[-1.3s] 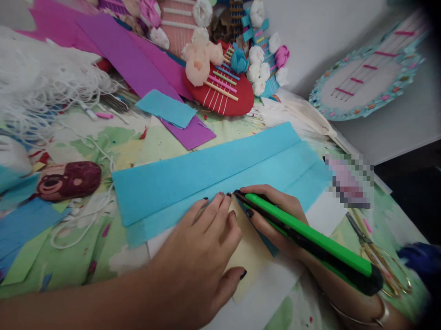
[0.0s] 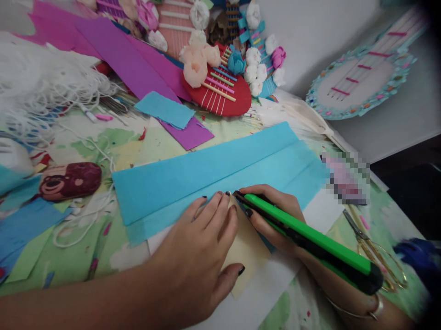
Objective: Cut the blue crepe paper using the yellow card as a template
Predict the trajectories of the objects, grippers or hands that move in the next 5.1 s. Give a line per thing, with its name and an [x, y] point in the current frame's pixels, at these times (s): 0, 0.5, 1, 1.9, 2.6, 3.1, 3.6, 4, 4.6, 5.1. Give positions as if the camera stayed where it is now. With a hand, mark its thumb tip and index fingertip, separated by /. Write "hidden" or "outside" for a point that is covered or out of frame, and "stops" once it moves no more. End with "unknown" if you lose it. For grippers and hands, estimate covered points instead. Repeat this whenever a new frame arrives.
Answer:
green and black utility knife: [311, 240] [311, 242] [311, 243] [319, 250] [323, 251] [331, 254] [334, 256] [336, 256] [349, 254] [309, 245]
right hand: [253, 209]/[241, 195] [254, 213]/[242, 200] [254, 215]/[242, 200] [254, 217]/[246, 204] [262, 219]/[246, 206] [266, 221]/[249, 209] [266, 225]/[250, 212] [268, 226]/[251, 214] [272, 225]/[256, 214] [256, 213]/[245, 197]

